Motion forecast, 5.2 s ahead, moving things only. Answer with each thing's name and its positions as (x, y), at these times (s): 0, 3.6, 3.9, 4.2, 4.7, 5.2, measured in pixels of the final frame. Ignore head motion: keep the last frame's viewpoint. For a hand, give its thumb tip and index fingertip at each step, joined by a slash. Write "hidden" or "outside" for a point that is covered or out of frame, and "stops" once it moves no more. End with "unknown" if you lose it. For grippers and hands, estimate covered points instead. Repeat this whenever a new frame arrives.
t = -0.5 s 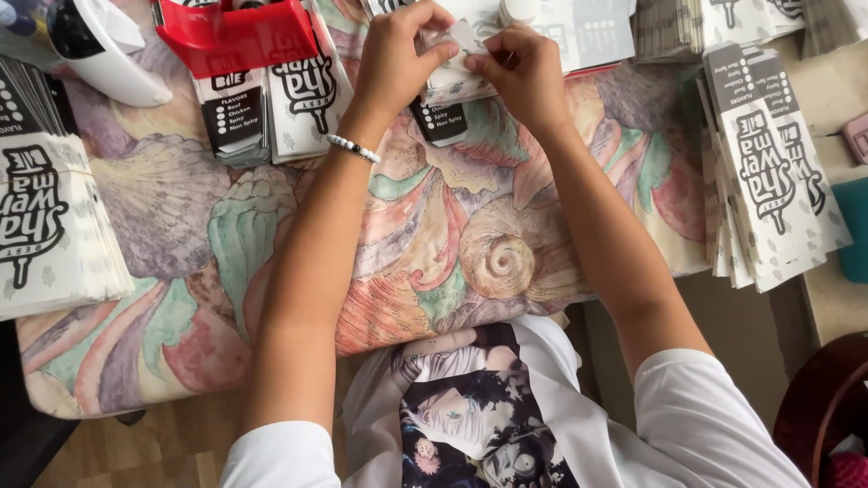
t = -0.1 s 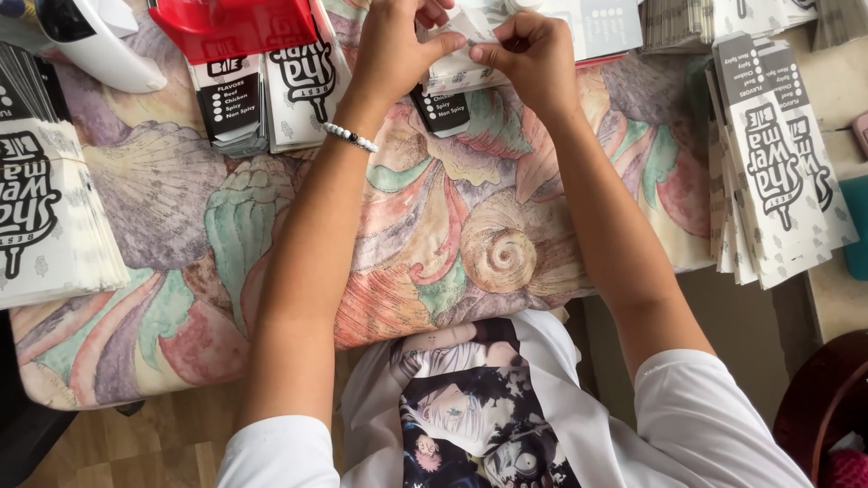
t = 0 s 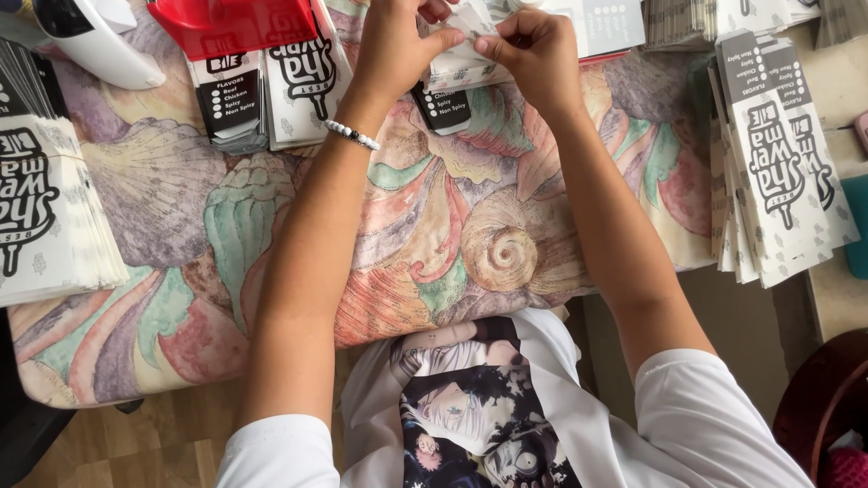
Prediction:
printed shawarma paper wrapper: (549, 11) (534, 62) (512, 78) (500, 90) stops
left hand: (463, 34)/(451, 5) (429, 112)/(439, 74) (416, 124)/(414, 118) (409, 128)/(376, 67) (409, 117)/(414, 92) (406, 112)/(411, 85)
right hand: (471, 41)/(489, 46) (687, 62)/(605, 29) (589, 95)/(590, 75) (583, 111)/(576, 91) (573, 104)/(578, 73) (585, 103)/(604, 50)

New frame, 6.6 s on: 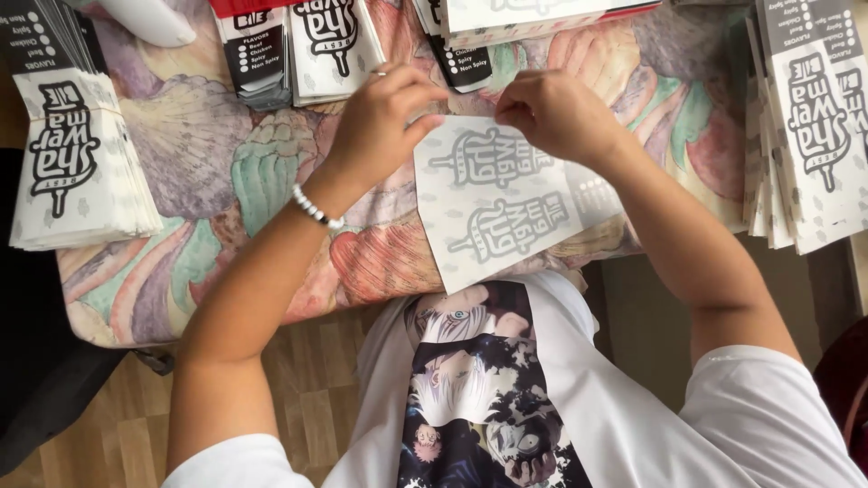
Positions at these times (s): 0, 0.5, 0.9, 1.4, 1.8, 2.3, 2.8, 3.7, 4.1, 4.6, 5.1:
left hand: (442, 123)/(445, 98) (445, 131)/(448, 117) (444, 127)/(438, 121) (439, 131)/(443, 121) (443, 128)/(449, 120) (448, 134)/(449, 129) (432, 138)/(431, 130) (454, 152)/(472, 124) (455, 152)/(472, 124) (442, 149)/(491, 121) (458, 152)/(501, 130)
right hand: (503, 111)/(503, 120) (500, 119)/(501, 124) (507, 125)/(503, 124) (518, 127)/(487, 116) (514, 134)/(477, 119) (519, 132)/(475, 127) (515, 137)/(464, 126) (556, 124)/(526, 127) (600, 123)/(570, 127) (598, 132)/(541, 125) (590, 133)/(527, 125)

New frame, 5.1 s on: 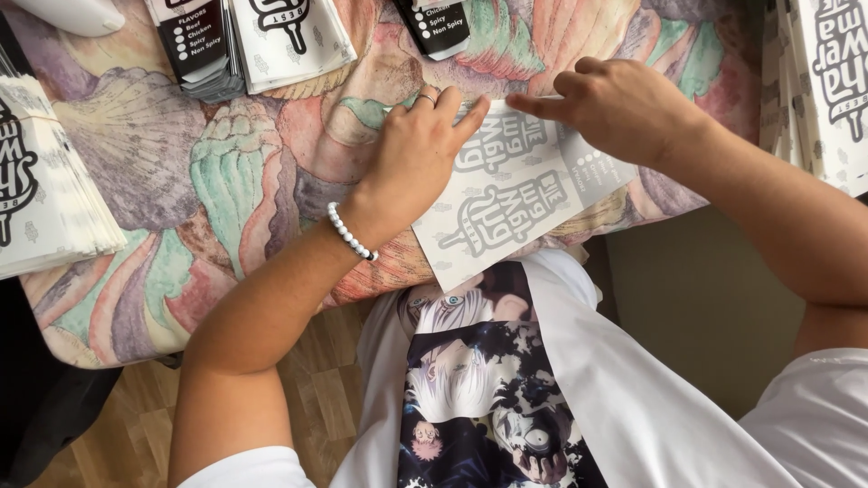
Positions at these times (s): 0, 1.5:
left hand: (435, 133)/(481, 103) (429, 127)/(459, 99)
right hand: (582, 98)/(511, 94) (579, 114)/(553, 101)

